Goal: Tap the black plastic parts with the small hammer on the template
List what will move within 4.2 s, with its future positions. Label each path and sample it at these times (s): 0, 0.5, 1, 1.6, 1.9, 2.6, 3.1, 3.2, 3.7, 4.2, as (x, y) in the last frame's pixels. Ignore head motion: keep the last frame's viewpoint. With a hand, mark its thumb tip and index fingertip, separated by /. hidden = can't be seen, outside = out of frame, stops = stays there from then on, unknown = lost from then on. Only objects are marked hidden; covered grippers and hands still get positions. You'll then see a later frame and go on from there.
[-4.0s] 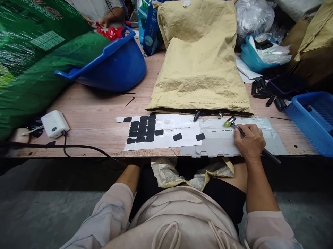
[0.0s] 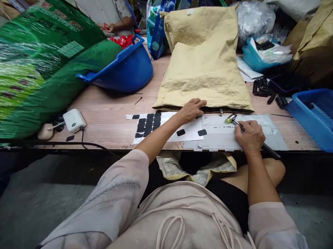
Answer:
small hammer: (241, 127) (242, 128) (243, 131) (217, 133) (222, 133) (241, 125) stops
black plastic part: (199, 113) (208, 129) (207, 129) (206, 130) (207, 130) (207, 130) (200, 165) hidden hidden hidden
left hand: (196, 113)/(200, 117) (208, 133)/(209, 127) (206, 133)/(205, 129) (208, 134)/(204, 132) (208, 134)/(204, 133) (208, 132)/(204, 130) (198, 169)/(198, 168) (191, 166)/(193, 162) (222, 125)/(218, 124) (215, 118)/(213, 117)
right hand: (238, 126)/(237, 123) (238, 126)/(239, 124) (238, 132)/(240, 130) (218, 138)/(214, 127) (222, 138)/(219, 127) (240, 128)/(237, 121) stops

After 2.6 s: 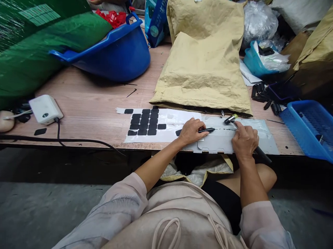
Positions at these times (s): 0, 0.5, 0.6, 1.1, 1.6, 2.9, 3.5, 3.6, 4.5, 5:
small hammer: (239, 127) (238, 128) (238, 127) (239, 129) (238, 129) (219, 135) (237, 127) stops
black plastic part: (207, 130) (195, 165) hidden hidden hidden hidden hidden hidden hidden hidden
black plastic part: (222, 114) (222, 114) (222, 114) (222, 114) (219, 115) (206, 128) (208, 128) (208, 129) (191, 160) hidden
left hand: (207, 132)/(203, 130) (194, 168)/(194, 167) (186, 165)/(188, 161) (222, 127)/(217, 125) (215, 118)/(213, 117) (207, 131)/(207, 129) (207, 131)/(206, 129) (207, 132)/(206, 129) (192, 163)/(193, 158) (193, 125)/(195, 123)
right hand: (238, 130)/(236, 123) (237, 131)/(235, 122) (237, 130)/(236, 122) (237, 130)/(235, 123) (237, 130)/(235, 123) (221, 136)/(215, 128) (237, 128)/(234, 121) (236, 126)/(233, 121) (233, 125)/(232, 120) (233, 125)/(231, 121)

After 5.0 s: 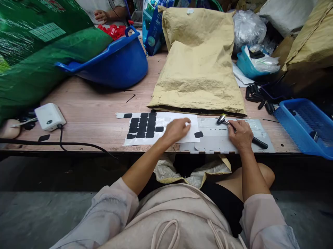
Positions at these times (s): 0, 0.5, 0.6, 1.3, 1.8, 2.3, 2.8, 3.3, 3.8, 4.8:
small hammer: (232, 127) (231, 126) (232, 126) (232, 126) (233, 126) (216, 133) (217, 134) (229, 126) stops
left hand: (189, 126)/(191, 125) (185, 102)/(185, 99) (193, 103)/(190, 104) (202, 132)/(201, 129) (202, 132)/(202, 129) (203, 132)/(203, 128) (203, 131)/(203, 129) (202, 132)/(202, 129) (202, 137)/(204, 134) (176, 111)/(179, 111)
right hand: (229, 125)/(227, 121) (229, 125)/(228, 122) (229, 125)/(227, 122) (229, 125)/(228, 121) (231, 125)/(229, 121) (217, 135)/(211, 128) (220, 134)/(214, 128) (227, 124)/(225, 121) stops

